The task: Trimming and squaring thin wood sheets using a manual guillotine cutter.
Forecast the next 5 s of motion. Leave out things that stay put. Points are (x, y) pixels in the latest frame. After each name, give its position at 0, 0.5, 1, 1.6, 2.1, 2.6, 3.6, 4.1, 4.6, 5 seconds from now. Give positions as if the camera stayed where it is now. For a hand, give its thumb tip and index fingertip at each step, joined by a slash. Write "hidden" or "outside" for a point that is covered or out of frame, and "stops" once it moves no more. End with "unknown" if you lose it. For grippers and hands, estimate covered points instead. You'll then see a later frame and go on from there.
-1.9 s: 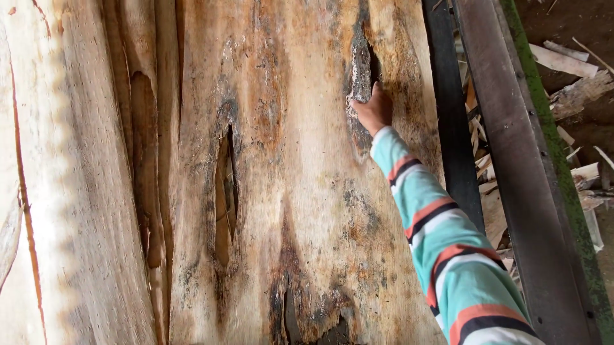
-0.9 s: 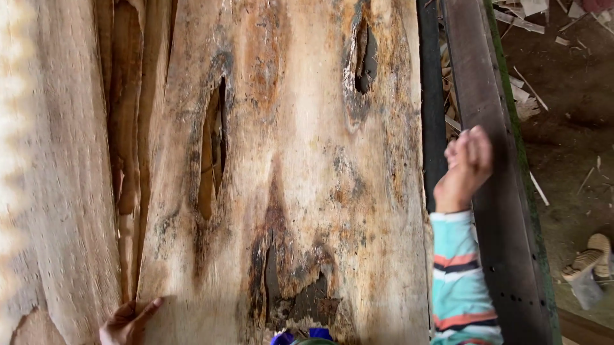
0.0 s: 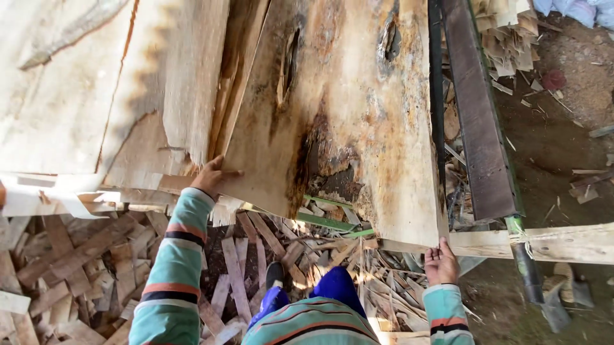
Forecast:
large veneer sheet with dark holes: (341, 105) (350, 127) (366, 134) (378, 130) (338, 138) (332, 135) (318, 127) (335, 119) (344, 110) (360, 99)
green guillotine blade arm with handle: (480, 115) (480, 115) (447, 125) (467, 133) (486, 141) (480, 130) (464, 130) (463, 144) (442, 145) (477, 134)
left hand: (241, 173)/(237, 162) (218, 211)/(216, 198) (244, 237)/(233, 208) (332, 275)/(332, 268) (365, 292)/(360, 277) (380, 263)/(374, 253) (354, 208)/(363, 204) (381, 200)/(369, 200) (383, 202)/(371, 196) (343, 200)/(336, 200)
right hand: (442, 241)/(442, 242) (458, 279)/(455, 275) (444, 289)/(438, 284) (465, 287)/(458, 289) (494, 278)/(489, 277) (517, 271)/(511, 264) (503, 275)/(500, 270) (477, 279)/(480, 278) (427, 271)/(429, 265) (486, 266)/(481, 273)

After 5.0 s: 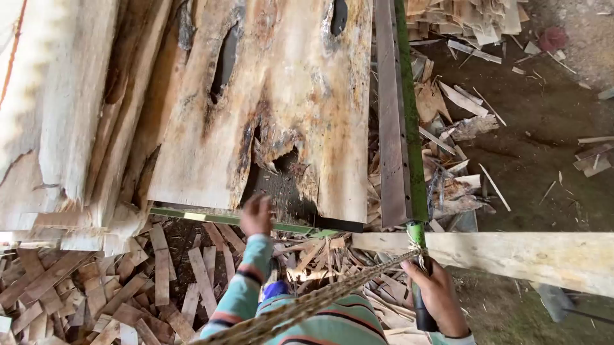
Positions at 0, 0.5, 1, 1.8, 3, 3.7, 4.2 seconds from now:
large veneer sheet with dark holes: (273, 91) (276, 102) (281, 96) (278, 115) (293, 150) (301, 156) (306, 162)
green guillotine blade arm with handle: (399, 115) (391, 120) (397, 119) (400, 124) (400, 141) (400, 137) (407, 133)
left hand: (267, 199)/(264, 199) (206, 187)/(181, 196) (197, 187)/(177, 198) (218, 237)/(208, 213) (221, 207)/(222, 176) (226, 224)/(229, 198) (228, 244)/(234, 216)
right hand: (405, 264)/(406, 271) (406, 271)/(399, 267) (426, 274)/(404, 267) (414, 285)/(411, 270) (410, 283)/(407, 265) (412, 283)/(409, 266) (419, 286)/(414, 268)

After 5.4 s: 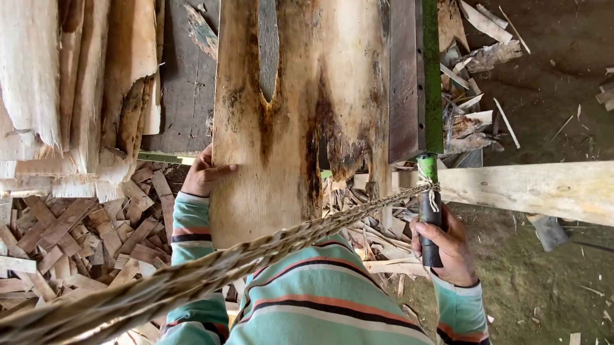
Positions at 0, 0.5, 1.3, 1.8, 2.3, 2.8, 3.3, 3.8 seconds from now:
large veneer sheet with dark holes: (297, 105) (296, 106) (308, 103) (320, 85) (318, 88) (317, 84) (326, 83) (326, 49)
green guillotine blade arm with handle: (414, 81) (415, 78) (414, 58) (406, 55) (412, 53) (425, 39) (406, 59) (414, 32)
left hand: (234, 172)/(230, 155) (234, 168)/(228, 148) (259, 180)/(258, 159) (270, 136)/(273, 123) (285, 135)/(282, 112) (285, 129)/(282, 106) (293, 130)/(289, 112) (300, 71)/(294, 54)
right hand: (422, 225)/(420, 197) (420, 224)/(419, 197) (428, 229)/(421, 206) (427, 224)/(424, 201) (430, 223)/(429, 191) (431, 222)/(432, 193) (381, 215)/(388, 211) (398, 210)/(406, 201)

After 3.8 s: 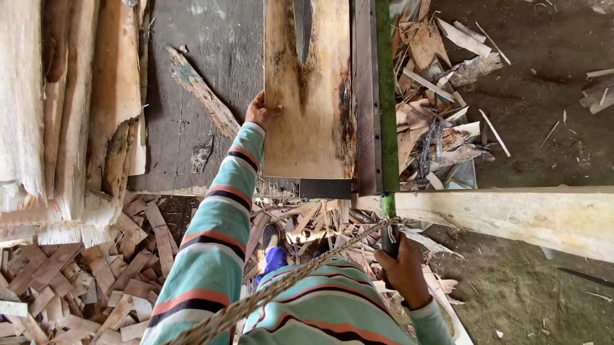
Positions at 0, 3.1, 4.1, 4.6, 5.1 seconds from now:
large veneer sheet with dark holes: (307, 81) outside hidden hidden hidden
green guillotine blade arm with handle: (374, 96) (312, 205) (403, 89) (379, 76) (361, 76)
left hand: (282, 103)/(276, 87) (70, 239)/(59, 225) (439, 265)/(440, 257) unknown

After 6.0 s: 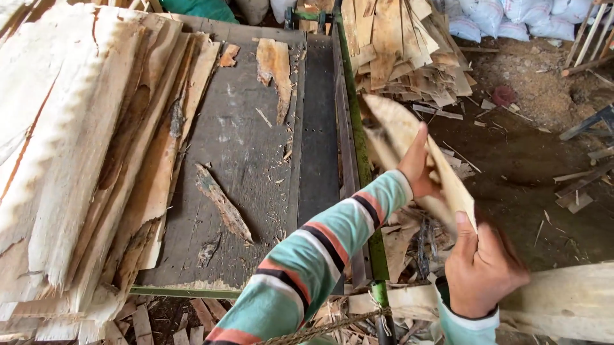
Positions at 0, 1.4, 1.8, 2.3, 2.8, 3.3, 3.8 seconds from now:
green guillotine blade arm with handle: (353, 153) (350, 175) (352, 180) (347, 168) (354, 160) (358, 168) (355, 172)
veneer piece with oval knot hole: (422, 158) (267, 172) (262, 184) (267, 176) (283, 161) (283, 171) (289, 171)
left hand: (421, 125)/(432, 157) (231, 256)/(235, 252) (224, 259)/(229, 255) (238, 253)/(240, 241) (244, 235)/(247, 229) (252, 239)/(250, 229) (250, 240)/(249, 230)
right hand: (464, 219)/(469, 247) (381, 307)/(389, 298) (370, 329)/(380, 321) (366, 324)/(378, 302) (374, 323)/(390, 297) (383, 323)/(397, 296) (360, 318)/(374, 304)

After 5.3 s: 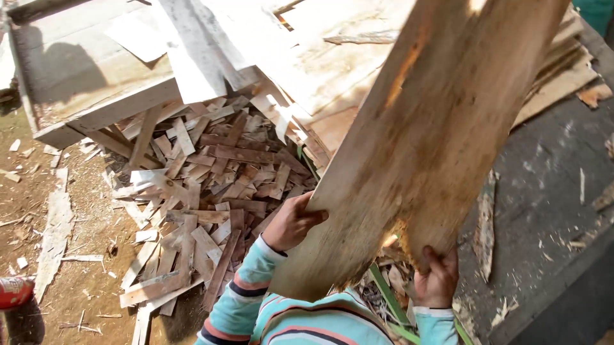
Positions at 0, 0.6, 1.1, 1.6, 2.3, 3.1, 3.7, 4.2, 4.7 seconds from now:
veneer piece with oval knot hole: (432, 134) outside outside outside outside outside outside outside hidden
long narrow veneer strip: (350, 62) (350, 62) (350, 62) (350, 62) (350, 62) (350, 62) (395, 42) (440, 125) (467, 191)
long dark gray bark piece: (363, 38) (363, 38) (363, 38) (363, 38) (363, 38) (363, 38) (363, 38) (363, 38) (390, 100)
left hand: (327, 216)/(334, 196) (245, 78)/(231, 74) (263, 140)/(268, 139) (264, 98)/(266, 101) (241, 48)/(249, 51) (340, 124)/(337, 93) (351, 111)/(346, 113) (385, 141)/(375, 112) (423, 134)/(418, 111)
right hand: (428, 249)/(441, 230) (362, 99)/(377, 68) (373, 221)/(370, 214) (349, 183)/(348, 178) (340, 209)/(337, 210) (366, 172)/(387, 168) (348, 113)/(352, 114) (412, 208)/(413, 205) (447, 284)/(449, 269)

